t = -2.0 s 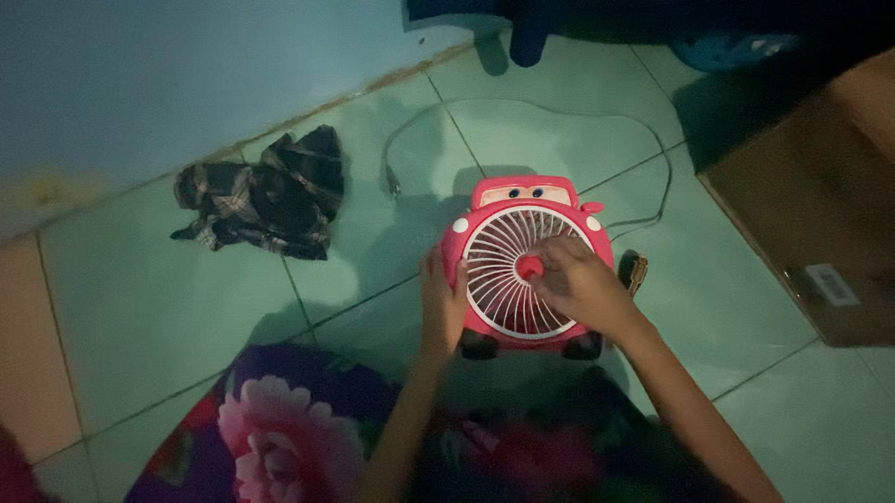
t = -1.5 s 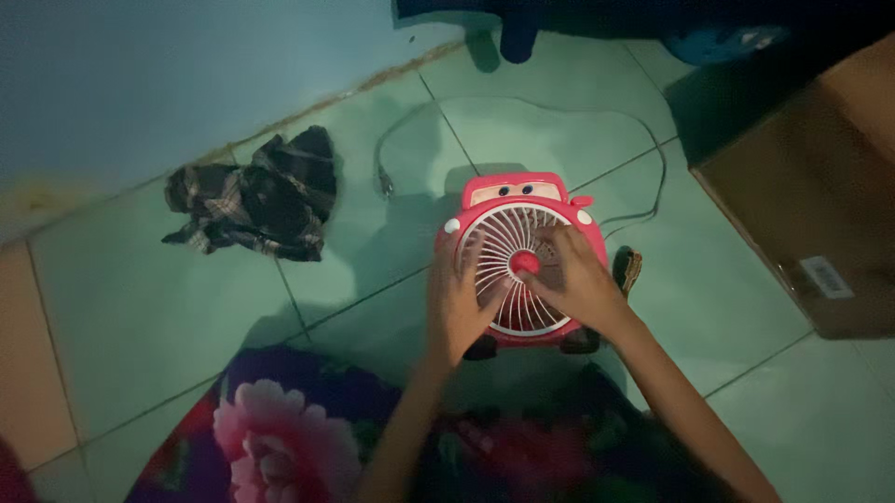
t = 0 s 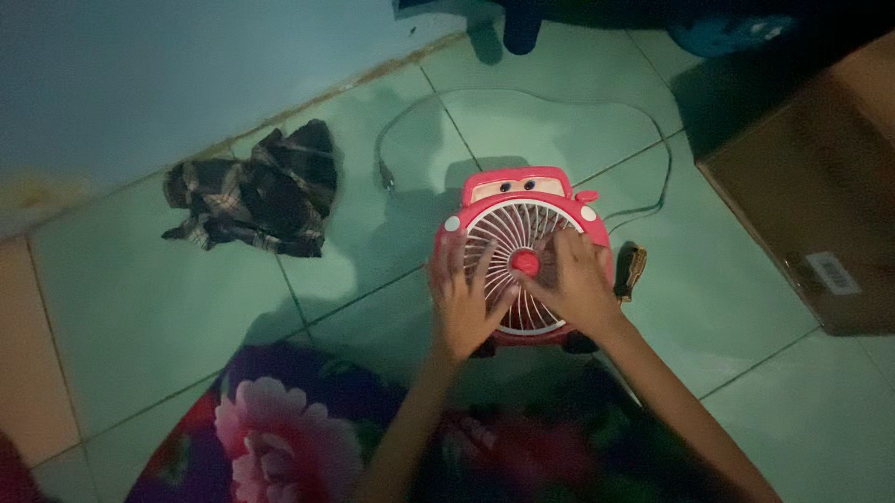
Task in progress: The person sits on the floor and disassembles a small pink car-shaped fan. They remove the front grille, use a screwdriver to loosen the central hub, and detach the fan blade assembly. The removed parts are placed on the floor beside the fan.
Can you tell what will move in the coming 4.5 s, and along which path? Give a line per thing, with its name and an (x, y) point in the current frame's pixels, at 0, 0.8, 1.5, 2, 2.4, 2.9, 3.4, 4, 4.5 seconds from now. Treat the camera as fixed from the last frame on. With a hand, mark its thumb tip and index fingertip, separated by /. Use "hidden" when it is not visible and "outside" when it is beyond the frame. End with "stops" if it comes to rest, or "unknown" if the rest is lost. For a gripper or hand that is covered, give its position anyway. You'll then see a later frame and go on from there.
small round red hub cap: (524, 261) (524, 263) (597, 232) (681, 285) (654, 305) (649, 302) (649, 302) (649, 302) hidden
black and orange screwdriver: (626, 279) (626, 279) (626, 279) (626, 279) (626, 279) (626, 279) (626, 279) (674, 253) (596, 244)
right hand: (518, 282)/(541, 245) (522, 286)/(529, 247) (590, 248)/(602, 217) (681, 292)/(682, 282) (654, 316)/(657, 299) (691, 287)/(686, 312) (663, 281)/(659, 283) (681, 244)/(692, 238) (593, 248)/(612, 226)

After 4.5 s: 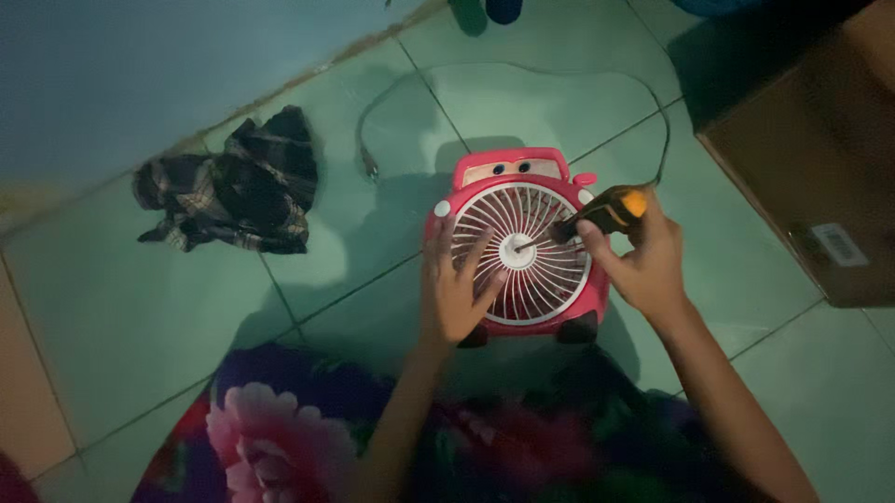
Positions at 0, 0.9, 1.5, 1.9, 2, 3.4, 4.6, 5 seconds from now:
black and orange screwdriver: (583, 224) (545, 238) (546, 220) (541, 221) (540, 220) (538, 230) stops
right hand: (586, 223)/(606, 199) (539, 259)/(553, 219) (530, 203)/(576, 183) (530, 223)/(571, 189) (536, 227)/(559, 185) (551, 250)/(542, 196) (564, 233)/(555, 196) (562, 236)/(545, 207)

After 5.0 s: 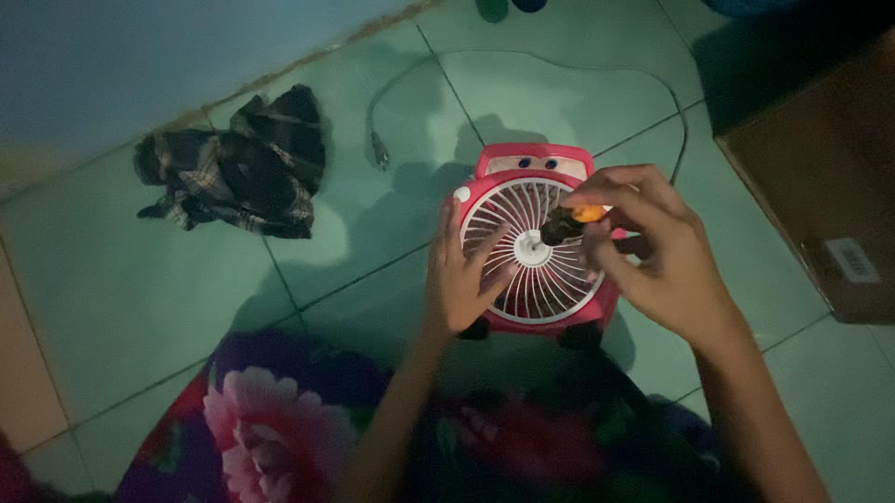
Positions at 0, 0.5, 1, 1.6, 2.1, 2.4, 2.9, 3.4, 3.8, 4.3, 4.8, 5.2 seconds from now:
left hand: (516, 269)/(505, 223) (516, 269)/(503, 221) (514, 270)/(501, 223) (514, 272)/(483, 221) (513, 272)/(494, 228) (513, 272)/(495, 225) (513, 272)/(494, 223) (512, 270)/(493, 224) (512, 270)/(500, 223) (512, 268)/(490, 219) stops
right hand: (587, 233)/(572, 201) (566, 219)/(578, 197) (586, 209)/(575, 187) (565, 226)/(574, 195) (584, 215)/(574, 189) (570, 219)/(601, 186) (584, 217)/(582, 180) (591, 211)/(575, 187) (568, 208)/(624, 171) (589, 224)/(597, 181) (556, 235)/(585, 228) (568, 236)/(608, 186)

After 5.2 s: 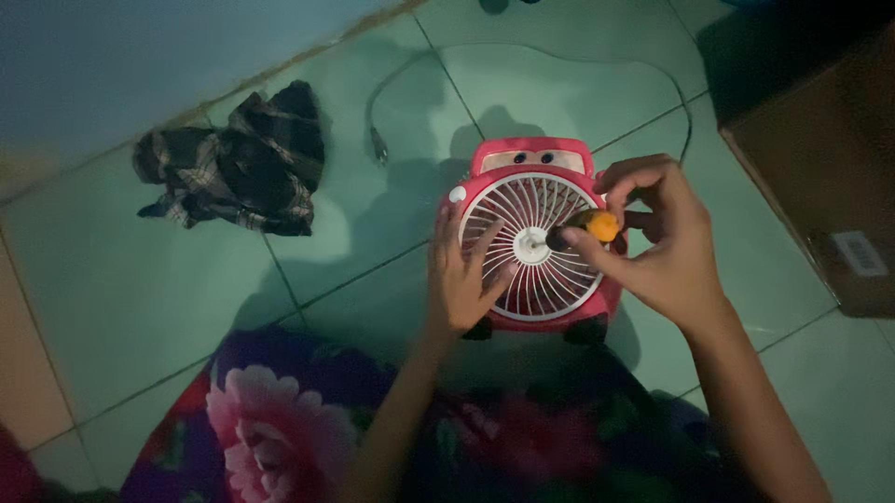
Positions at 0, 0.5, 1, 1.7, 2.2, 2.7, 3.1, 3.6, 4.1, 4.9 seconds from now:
black and orange screwdriver: (569, 233) (572, 209) (571, 226) (564, 217) (566, 234) (568, 240) (572, 241) (573, 243) (561, 226) (579, 223)
right hand: (572, 237)/(611, 188) (600, 210)/(594, 179) (570, 237)/(596, 215) (571, 235)/(585, 188) (576, 257)/(576, 219) (578, 270)/(575, 223) (573, 251)/(582, 247) (570, 259)/(607, 208) (587, 248)/(574, 205) (601, 206)/(643, 179)

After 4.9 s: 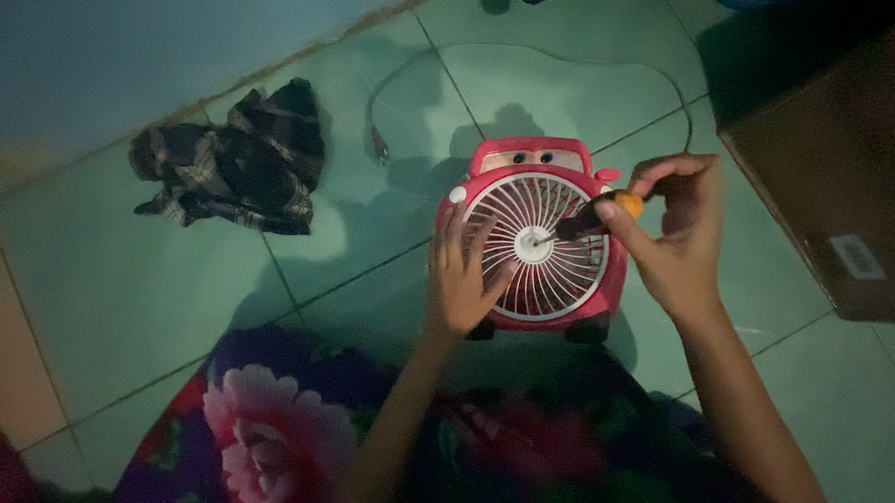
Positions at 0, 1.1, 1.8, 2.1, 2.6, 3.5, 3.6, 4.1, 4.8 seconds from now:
black and orange screwdriver: (582, 224) (560, 228) (587, 208) (588, 223) (577, 230) stops
right hand: (604, 207)/(646, 180) (581, 231)/(597, 196) (611, 196)/(622, 176) (588, 209)/(630, 182) (581, 250)/(599, 205) (574, 261)/(574, 240) (567, 241)/(573, 235) (573, 248)/(603, 189) (563, 236)/(595, 218)

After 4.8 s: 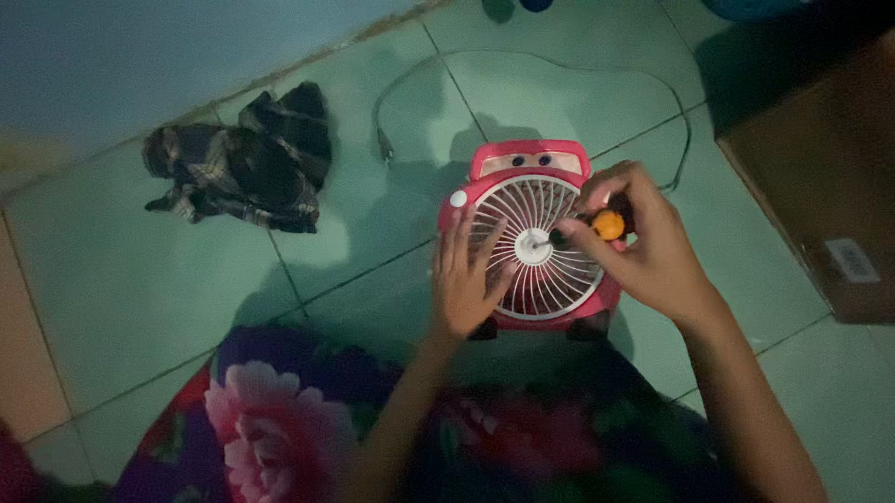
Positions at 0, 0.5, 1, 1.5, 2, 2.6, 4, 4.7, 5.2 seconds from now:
black and orange screwdriver: (573, 233) (577, 219) (581, 224) (567, 231) (568, 238) (580, 233) (574, 231) (573, 245) (559, 245)
left hand: (513, 266)/(499, 220) (511, 265)/(491, 218) (509, 263)/(475, 212) (509, 265)/(488, 217) (509, 260)/(485, 212) (509, 262)/(487, 213) (511, 261)/(474, 209) stops
right hand: (563, 236)/(594, 217) (592, 228)/(613, 184) (602, 240)/(605, 215) (577, 258)/(584, 204) (565, 236)/(569, 220) (564, 238)/(581, 201) (580, 227)/(596, 200) (565, 249)/(581, 232) (566, 275)/(580, 224)

